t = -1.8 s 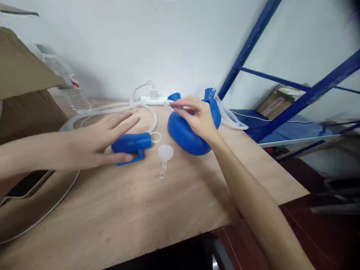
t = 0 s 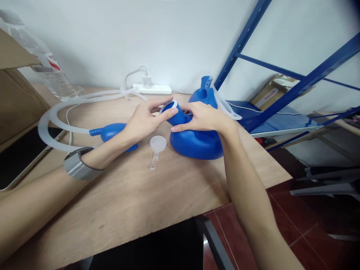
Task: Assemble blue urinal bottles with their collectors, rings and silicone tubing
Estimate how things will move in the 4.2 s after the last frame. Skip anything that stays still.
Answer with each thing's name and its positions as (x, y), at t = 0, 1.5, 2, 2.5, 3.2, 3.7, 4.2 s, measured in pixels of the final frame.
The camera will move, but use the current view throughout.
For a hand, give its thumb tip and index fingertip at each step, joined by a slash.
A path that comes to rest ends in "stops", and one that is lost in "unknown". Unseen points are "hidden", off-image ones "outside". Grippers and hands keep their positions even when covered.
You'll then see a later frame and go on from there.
large blue urinal bottle: (196, 140) (198, 139) (199, 139) (205, 136) (205, 139) (206, 139) (209, 140)
white plastic ring: (169, 107) (175, 114) stops
left hand: (178, 108)/(176, 98) (180, 127)/(180, 101) (181, 125)/(177, 100) (181, 129)/(177, 104) (177, 128)/(180, 117) (178, 128)/(180, 114) (182, 129)/(175, 104)
right hand: (170, 130)/(177, 120) (174, 103)/(168, 112) (171, 102)/(166, 104) (175, 106)/(166, 105) (183, 129)/(170, 104) (182, 128)/(173, 106) (182, 129)/(171, 101)

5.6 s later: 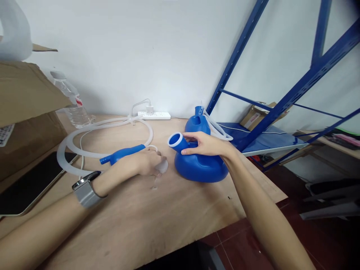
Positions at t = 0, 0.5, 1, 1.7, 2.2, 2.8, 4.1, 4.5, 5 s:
blue collector with handle: (125, 154) (125, 154) (125, 154) (125, 154) (125, 154) (133, 156) (123, 173) stops
white plastic ring: (152, 149) (152, 149) (152, 149) (152, 149) (152, 149) (152, 149) (138, 156) stops
translucent lid with strap: hidden (162, 147) (163, 154) (134, 139) (128, 139) stops
right hand: (180, 154)/(174, 135) (182, 156)/(172, 137) (182, 154)/(172, 137) (177, 149)/(172, 131) (178, 148)/(173, 131) (177, 148)/(172, 126) (142, 163)/(140, 158) (139, 167)/(130, 153) (136, 172)/(135, 145)

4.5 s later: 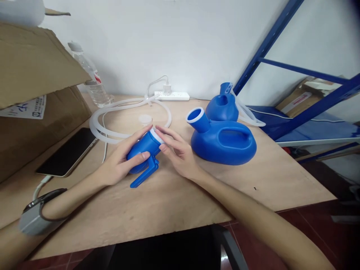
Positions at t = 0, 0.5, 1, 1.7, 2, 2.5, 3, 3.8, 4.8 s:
blue collector with handle: (142, 152) (146, 151) (147, 155) (146, 156) (150, 156) (153, 162) (156, 164) (155, 159) (152, 161)
white plastic ring: (157, 136) (158, 136) (156, 140) (155, 141) (158, 141) (161, 151) (161, 155) (157, 150) (167, 152)
left hand: (148, 152)/(150, 126) (146, 153)/(145, 123) (147, 156)/(148, 127) (146, 155)/(149, 130) (146, 160)/(150, 133) (150, 167)/(157, 144) (150, 170)/(158, 151) (148, 165)/(153, 148) (155, 166)/(160, 142)
right hand: (158, 146)/(149, 130) (156, 151)/(154, 123) (157, 154)/(149, 131) (156, 153)/(146, 135) (159, 152)/(156, 123) (163, 134)/(140, 144) (157, 139)/(145, 155) (161, 136)/(142, 150) (150, 134)/(145, 128)

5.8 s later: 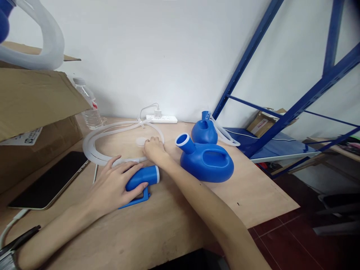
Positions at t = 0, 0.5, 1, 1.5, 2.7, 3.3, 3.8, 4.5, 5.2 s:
blue collector with handle: (139, 178) (140, 178) (140, 178) (139, 180) (136, 168) (136, 183) (133, 178) (131, 177) (129, 171)
white plastic ring: (157, 175) (159, 175) (158, 176) (157, 177) (147, 156) (142, 169) (141, 168) (137, 169) (127, 155)
translucent lid with strap: (141, 142) (135, 144) (133, 135) (140, 149) (152, 154) (147, 161) (145, 162) (143, 163) (128, 150)
left hand: (145, 183)/(147, 165) (143, 179)/(143, 165) (143, 180)/(144, 166) (142, 183)/(143, 167) (132, 171)/(130, 146) (143, 189)/(128, 149) (147, 181)/(131, 145) (143, 178)/(137, 151) (141, 170)/(124, 144)
right hand: (146, 147)/(148, 144) (143, 147)/(140, 146) (152, 134)/(138, 129) (153, 151)/(145, 146) (155, 163)/(152, 149) (155, 171)/(143, 152) (146, 176)/(143, 154) (141, 175)/(140, 156) (147, 164)/(143, 166)

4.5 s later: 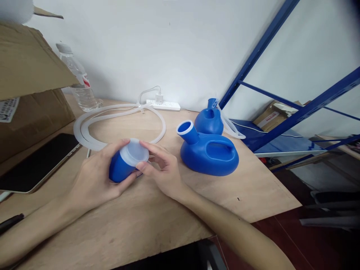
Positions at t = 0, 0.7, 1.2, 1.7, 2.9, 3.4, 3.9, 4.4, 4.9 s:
blue collector with handle: (123, 167) (121, 159) (123, 171) (124, 169) (124, 172) (121, 170) (123, 170) (122, 169) (134, 165)
white plastic ring: (130, 157) (120, 141) (112, 161) (116, 157) hidden hidden hidden hidden (125, 150)
translucent lid with strap: (137, 151) (121, 136) (113, 153) (117, 149) (117, 147) (117, 146) (117, 147) (116, 149) (126, 142)
left hand: (138, 168)/(130, 137) (135, 158)/(115, 128) (131, 164)/(134, 161) (128, 164)/(142, 155) unknown
right hand: (133, 165)/(134, 143) (142, 153)/(138, 154) (151, 156)/(135, 157) (143, 164)/(136, 160) (138, 172)/(136, 168) (144, 164)/(138, 166) (148, 160)/(143, 168) (148, 163)/(144, 170) (154, 152)/(150, 152)

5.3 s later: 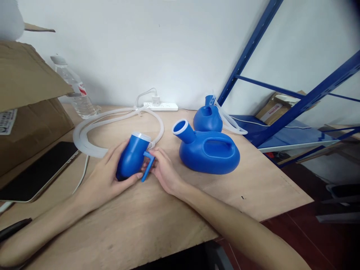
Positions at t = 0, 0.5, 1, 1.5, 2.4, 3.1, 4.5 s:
large blue urinal bottle: (209, 151) (209, 151) (209, 151) (209, 151) (209, 151) (197, 151) (195, 154)
blue collector with handle: (131, 159) (134, 167) (138, 170) (138, 173) (146, 166) stops
white plastic ring: (181, 127) (181, 127) (181, 127) (181, 127) (181, 127) (166, 126) (164, 122)
white plastic ring: (141, 138) (155, 151) (155, 150) (154, 150) hidden (153, 146) (153, 146)
translucent lid with strap: (142, 136) (158, 150) (156, 149) (155, 148) hidden (154, 144) (154, 144)
coiled translucent silicone tubing: (118, 132) (118, 132) (120, 132) (118, 129) (120, 101) (110, 112) (106, 128)
left hand: (138, 169)/(131, 138) (140, 175)/(140, 152) (141, 118)/(133, 113) (141, 103)/(142, 101) (159, 113)/(161, 110) (164, 119)/(171, 113) (162, 115)/(158, 125)
right hand: (149, 148)/(152, 154) (150, 151)/(156, 138) (147, 149)/(150, 143) (144, 148)/(147, 145) (147, 160)/(147, 140) (180, 138)/(179, 127) (173, 151)/(173, 132)

